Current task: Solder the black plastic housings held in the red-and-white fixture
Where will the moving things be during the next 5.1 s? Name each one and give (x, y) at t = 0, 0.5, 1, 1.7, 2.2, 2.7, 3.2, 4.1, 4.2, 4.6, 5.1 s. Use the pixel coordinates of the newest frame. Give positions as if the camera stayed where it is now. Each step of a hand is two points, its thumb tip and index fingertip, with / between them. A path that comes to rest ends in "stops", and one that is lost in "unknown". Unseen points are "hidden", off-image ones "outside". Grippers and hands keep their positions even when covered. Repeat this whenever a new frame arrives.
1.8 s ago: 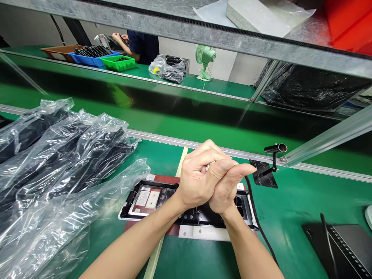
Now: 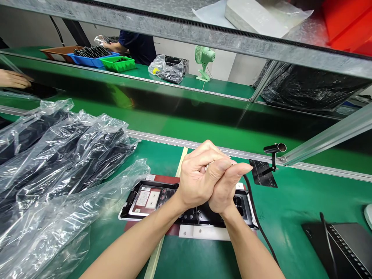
yellow-handled soldering iron: hidden hidden hidden hidden hidden hidden hidden (206, 181) (205, 183) (199, 185) (203, 184)
left hand: (232, 161)/(237, 172) (232, 160)/(236, 173) (230, 160)/(235, 172) (228, 159)/(234, 173) (229, 160)/(236, 173) (228, 160)/(236, 172) (226, 161)/(235, 173) (185, 182)/(176, 197) (188, 196)/(177, 202) (190, 206)/(180, 202) (190, 203)/(181, 201)
right hand: (233, 167)/(211, 177) (231, 167)/(199, 176) (230, 168)/(207, 173) (231, 165)/(212, 170) (232, 167)/(210, 174) (233, 167)/(206, 176) (229, 170)/(197, 177) (243, 161)/(212, 183) (241, 161)/(212, 184) (237, 170)/(209, 186) (243, 173)/(213, 186)

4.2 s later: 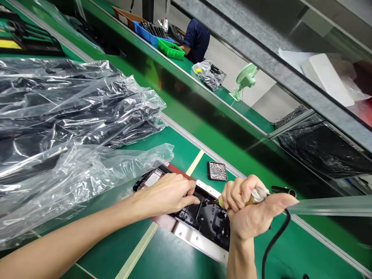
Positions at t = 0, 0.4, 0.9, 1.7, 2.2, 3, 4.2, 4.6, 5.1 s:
yellow-handled soldering iron: (243, 198) (235, 198) (236, 198) (235, 197) (236, 196) stops
left hand: (200, 199)/(186, 200) (194, 209)/(186, 200) (194, 206)/(186, 199) stops
right hand: (301, 199)/(246, 202) (305, 206)/(243, 203) (305, 211)/(246, 204) (303, 206)/(245, 203) (303, 203)/(244, 200) (301, 199)/(244, 199) (300, 195)/(246, 199) stops

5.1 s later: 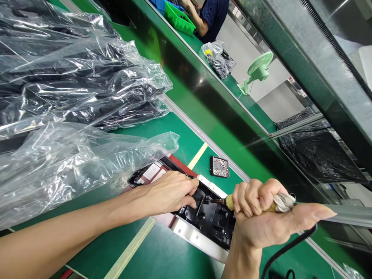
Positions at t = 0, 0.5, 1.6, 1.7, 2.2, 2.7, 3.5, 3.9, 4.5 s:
yellow-handled soldering iron: (253, 202) (253, 202) (252, 202) (252, 202) (253, 203) (253, 203) (254, 204) (255, 205) (257, 210)
right hand: (348, 223)/(264, 209) (351, 222)/(263, 208) (347, 217)/(263, 209) (349, 220)/(264, 208) (345, 217)/(264, 209) (349, 219)/(264, 210) (346, 218)/(264, 210) (342, 214)/(264, 211) (321, 205)/(271, 223)

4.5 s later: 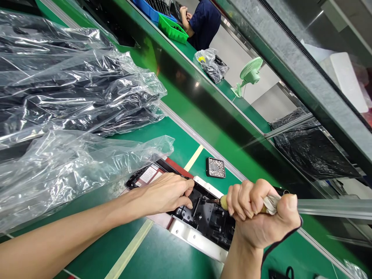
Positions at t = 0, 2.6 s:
yellow-handled soldering iron: (245, 203) (321, 207)
left hand: (192, 203)/(185, 196) (188, 200)/(177, 198)
right hand: (299, 194)/(258, 214) (362, 219)/(335, 212)

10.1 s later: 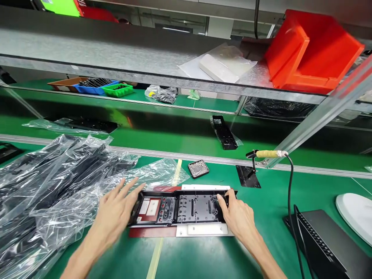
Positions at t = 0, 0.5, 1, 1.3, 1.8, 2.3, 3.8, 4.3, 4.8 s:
yellow-handled soldering iron: (265, 154) (265, 154) (265, 154) (265, 154) (265, 154) (267, 154) (243, 202) (229, 200) (223, 200)
left hand: (136, 197)/(144, 185) (143, 201)/(144, 186) unknown
right hand: (222, 195)/(227, 197) (219, 203)/(225, 199) (222, 206)/(227, 195) (236, 203)/(234, 195) (246, 195)/(239, 192) (262, 155)/(277, 152) (243, 190)/(241, 198) (227, 187)/(225, 196) (219, 189)/(220, 197)

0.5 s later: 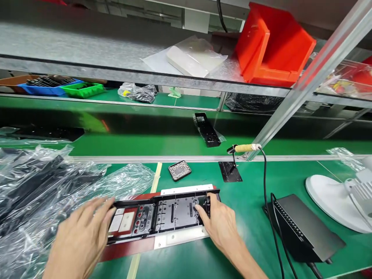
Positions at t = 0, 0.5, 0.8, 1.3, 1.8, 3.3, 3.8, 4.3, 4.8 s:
yellow-handled soldering iron: (243, 148) (243, 148) (243, 148) (243, 148) (244, 148) (219, 201) (206, 200) (201, 201) (204, 204)
right hand: (200, 204)/(207, 198) (203, 206)/(208, 194) (216, 201)/(214, 193) (225, 192)/(219, 189) (239, 149)/(253, 145) (217, 189)/(215, 198) (202, 188)/(200, 198) (195, 191)/(196, 199) (197, 193)/(199, 200)

